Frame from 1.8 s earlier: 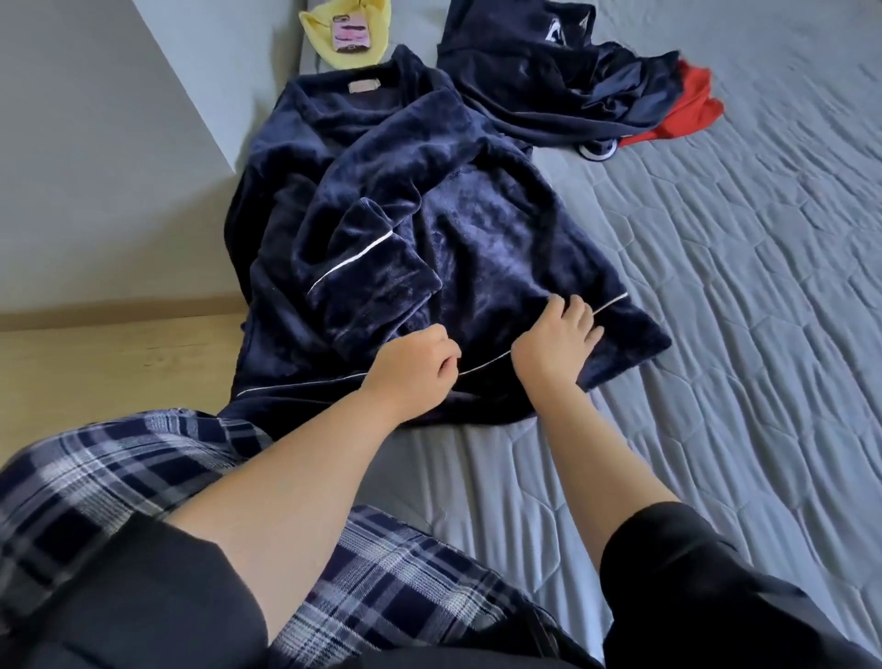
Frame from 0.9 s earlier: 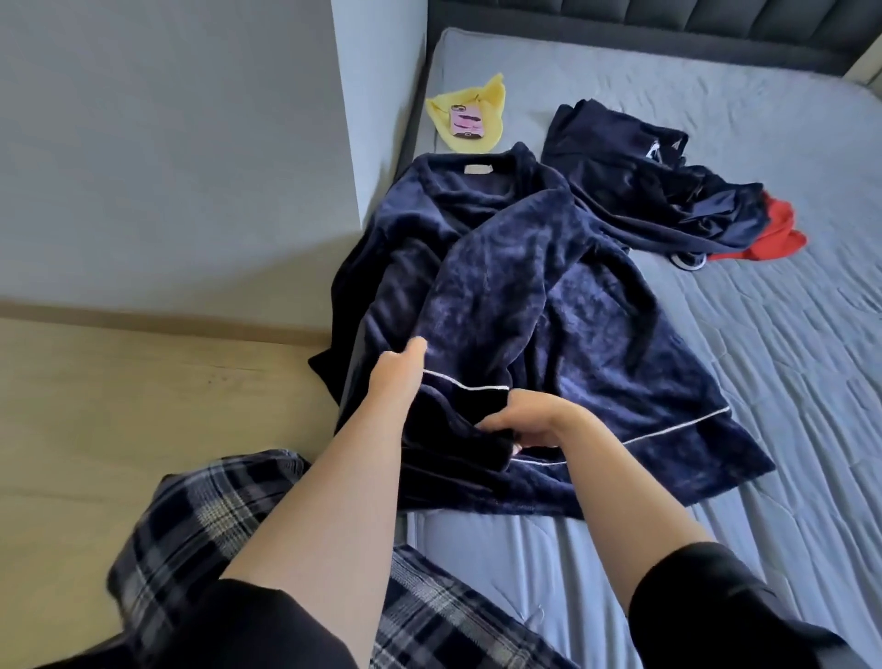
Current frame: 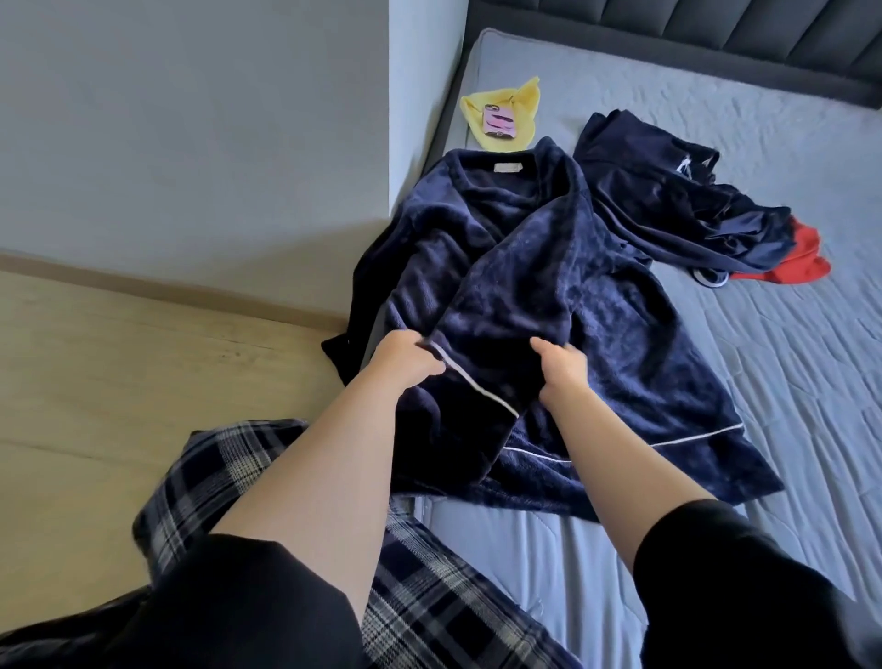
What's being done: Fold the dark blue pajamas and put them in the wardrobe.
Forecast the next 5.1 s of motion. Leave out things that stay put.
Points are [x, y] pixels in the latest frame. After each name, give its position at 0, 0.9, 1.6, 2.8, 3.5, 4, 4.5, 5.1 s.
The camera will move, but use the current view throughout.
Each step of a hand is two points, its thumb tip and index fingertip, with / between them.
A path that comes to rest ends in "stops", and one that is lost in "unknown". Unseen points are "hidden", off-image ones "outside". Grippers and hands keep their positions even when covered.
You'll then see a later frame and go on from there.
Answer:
dark blue fleece pajama top: [531, 331] [513, 334] [520, 334] [527, 332] [530, 331] [516, 319] stops
left hand: [438, 363]/[431, 359] [535, 310]/[528, 273] [503, 312]/[492, 279] [405, 389]/[401, 396] [429, 361]/[432, 329] [371, 318]/[372, 306] [367, 246]/[377, 255] [311, 243]/[318, 230]
right hand: [529, 344]/[531, 341] [589, 234]/[586, 236] [555, 290]/[568, 269] [490, 431]/[469, 380] [487, 356]/[486, 328] [462, 299]/[490, 276] [462, 304]/[487, 277] [459, 304]/[483, 279]

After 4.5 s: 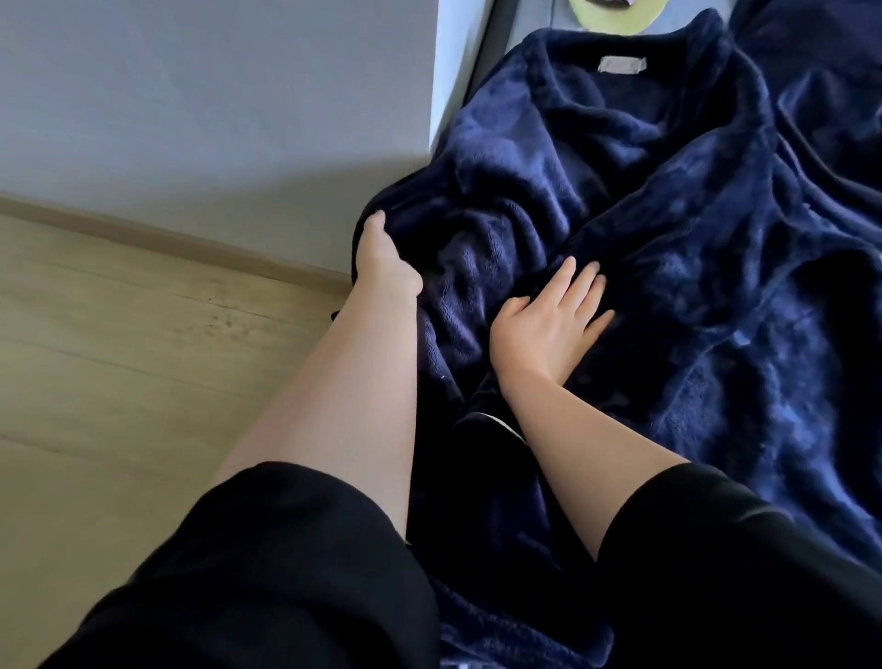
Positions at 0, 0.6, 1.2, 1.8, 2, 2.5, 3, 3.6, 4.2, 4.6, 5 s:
dark blue fleece pajama top: [620, 331] [627, 337] [647, 386] [665, 392] [678, 399] [664, 382] [652, 381] [625, 367] [633, 374] [651, 384] [644, 376]
left hand: [392, 204]/[406, 216] [299, 205]/[310, 181] [504, 359]/[550, 309] [574, 372]/[579, 391] [564, 345]/[564, 360] [543, 340]/[542, 333] [542, 325]/[531, 320] [463, 276]/[478, 267] [454, 268]/[466, 264] [632, 353]/[625, 345] [654, 453]/[626, 440]
right hand: [533, 304]/[577, 263] [529, 304]/[569, 263] [810, 325]/[774, 294] outside/[814, 371] outside [858, 499]/outside [720, 399]/[763, 320] [612, 227]/[615, 233] [653, 228]/[656, 274] [760, 345]/[734, 373] [799, 424]/[830, 454]

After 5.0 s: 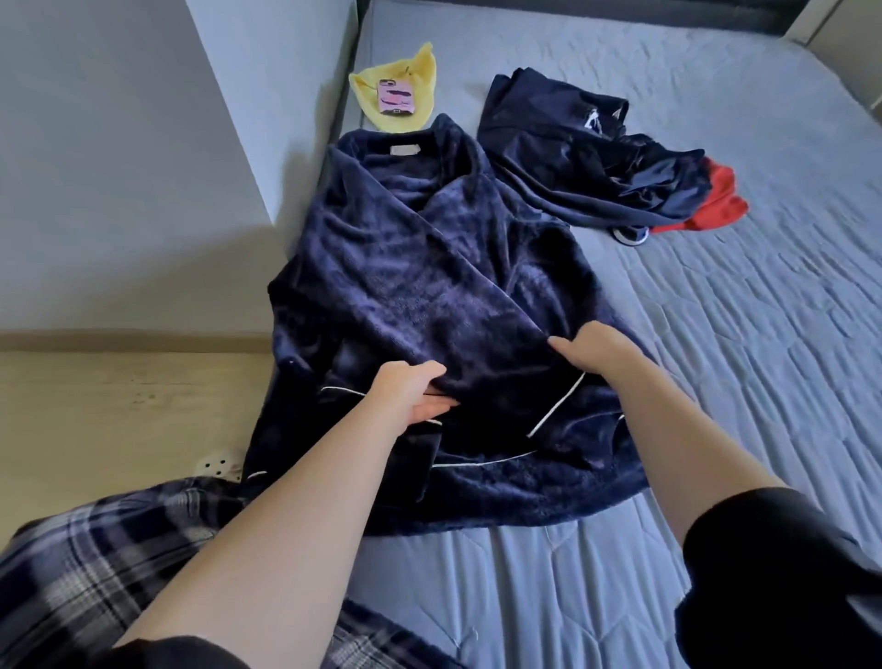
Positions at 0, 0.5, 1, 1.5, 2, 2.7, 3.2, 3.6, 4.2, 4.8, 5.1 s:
dark blue fleece pajama top: [441, 331] [447, 327] [448, 333] [453, 339] [452, 325] [445, 326] [452, 333] [436, 319] stops
left hand: [445, 372]/[437, 374] [516, 415]/[528, 414] [443, 359]/[440, 332] [371, 321]/[357, 293] [309, 314]/[305, 326] [273, 364]/[266, 386] [360, 283]/[350, 251] [375, 262]/[356, 235] [356, 249]/[353, 233] [393, 209]/[376, 225] [363, 237]/[344, 242]
right hand: [545, 338]/[580, 356] [564, 335]/[602, 344] [545, 372]/[547, 330] [410, 279]/[407, 242] [399, 298]/[410, 263] [397, 296]/[407, 261] [396, 277]/[409, 246] [408, 204]/[414, 186] [413, 215]/[414, 209] [425, 290]/[421, 294] [413, 258]/[413, 262]

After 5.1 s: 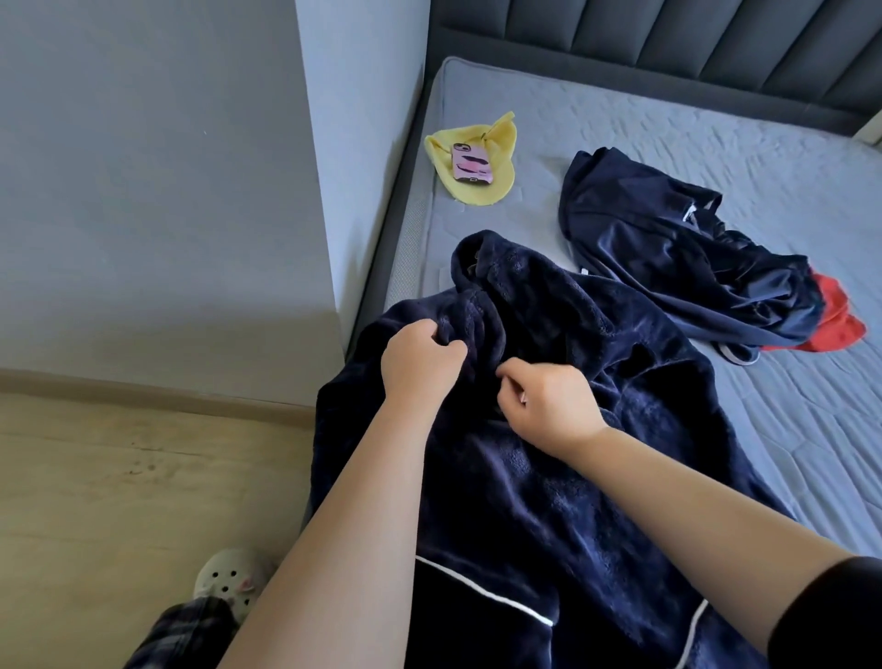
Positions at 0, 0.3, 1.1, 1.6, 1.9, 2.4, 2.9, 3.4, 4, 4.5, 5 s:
dark blue fleece pajama top: [537, 462] [523, 462] [567, 535] [574, 552] [574, 543] [565, 522] [567, 516] [550, 520] [544, 496] [550, 501] [561, 441]
left hand: [449, 342]/[430, 352] [440, 357]/[434, 339] [360, 406]/[381, 417] [441, 442]/[457, 400] [375, 435]/[386, 436] [444, 333]/[426, 376] [369, 354]/[342, 287] [463, 405]/[444, 355] [474, 389]/[451, 308] [419, 386]/[427, 366] [411, 314]/[438, 278]
right hand: [510, 378]/[507, 380] [487, 282]/[519, 225] [656, 464]/[641, 419] [673, 409]/[666, 393] [681, 464]/[711, 424] [534, 400]/[566, 366] [528, 405]/[559, 371] [595, 401]/[615, 371] [542, 369]/[554, 332] [567, 389]/[544, 364] [635, 312]/[638, 287]

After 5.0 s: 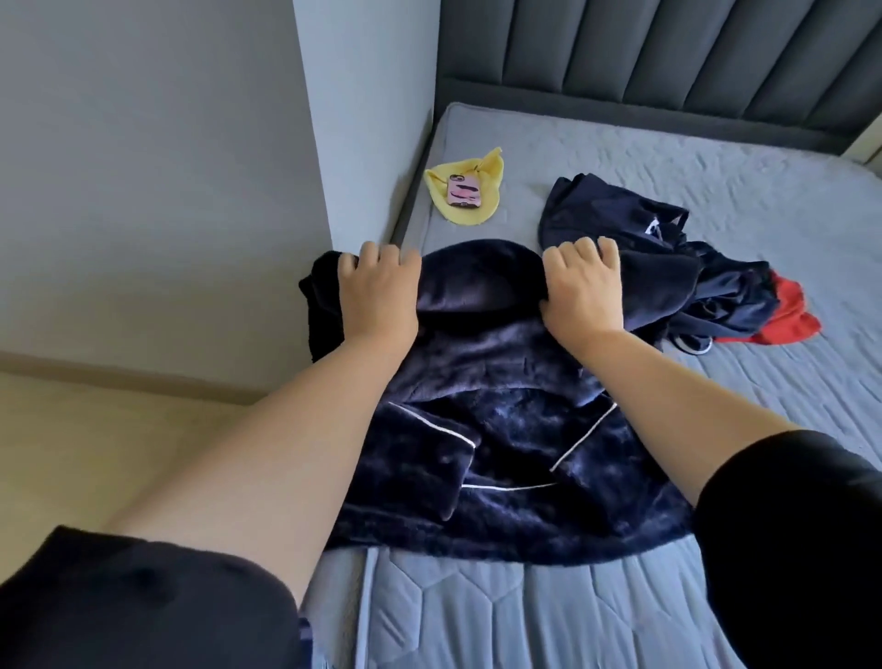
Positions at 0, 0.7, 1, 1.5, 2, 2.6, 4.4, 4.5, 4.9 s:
dark blue fleece pajama top: [503, 393] [504, 466] [502, 466] [503, 474] [517, 472] [530, 467] [427, 452] [445, 448] [481, 441]
left hand: [387, 296]/[407, 270] [443, 432]/[447, 439] [480, 455]/[475, 401] [475, 477]/[470, 420] [410, 454]/[411, 406] [362, 436]/[325, 443] [354, 421]/[362, 372] [406, 439]/[406, 390] [457, 414]/[478, 400]
right hand: [565, 297]/[562, 276] [564, 534]/[562, 513] [552, 512]/[569, 520] [622, 421]/[628, 407] [487, 422]/[490, 396] [489, 419]/[490, 394] unknown

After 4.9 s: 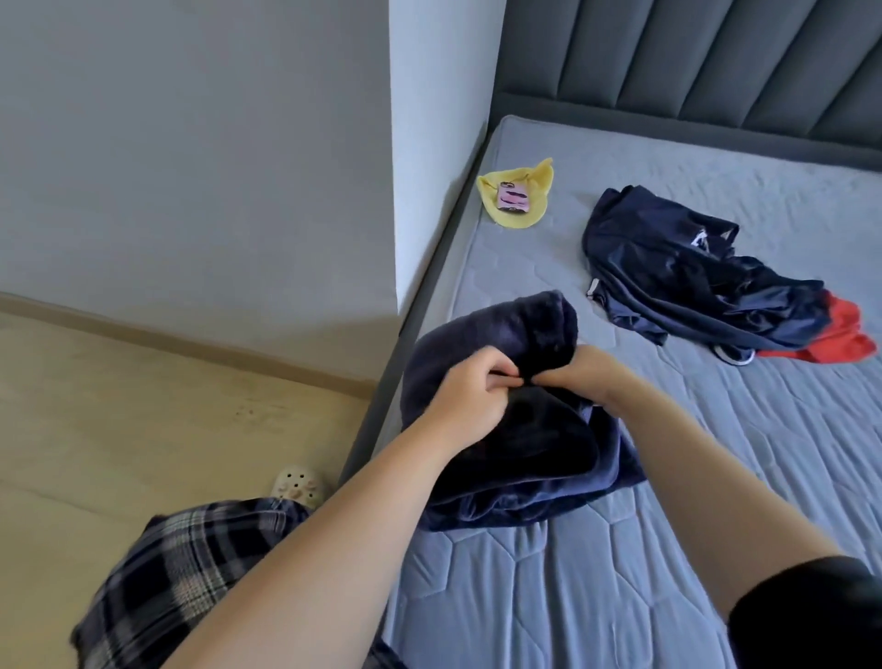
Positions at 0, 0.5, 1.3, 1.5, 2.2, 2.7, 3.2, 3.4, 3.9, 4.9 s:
dark blue fleece pajama top: [517, 414] [527, 414] [525, 429] [525, 430] [526, 431] [508, 416] [284, 295] [71, 238] outside hidden
left hand: [497, 386]/[518, 373] [517, 421]/[489, 350] [533, 405]/[523, 356] [534, 405]/[522, 360] [556, 439]/[538, 367] [502, 417]/[489, 354] [240, 308]/[228, 224] [27, 319]/outside outside unknown
right hand: [527, 383]/[535, 375] [588, 377]/[603, 351] [551, 373]/[546, 343] [561, 364]/[594, 349] [570, 365]/[575, 399] [532, 351]/[545, 380] [332, 226]/[348, 249] [153, 191]/[155, 214] outside unknown

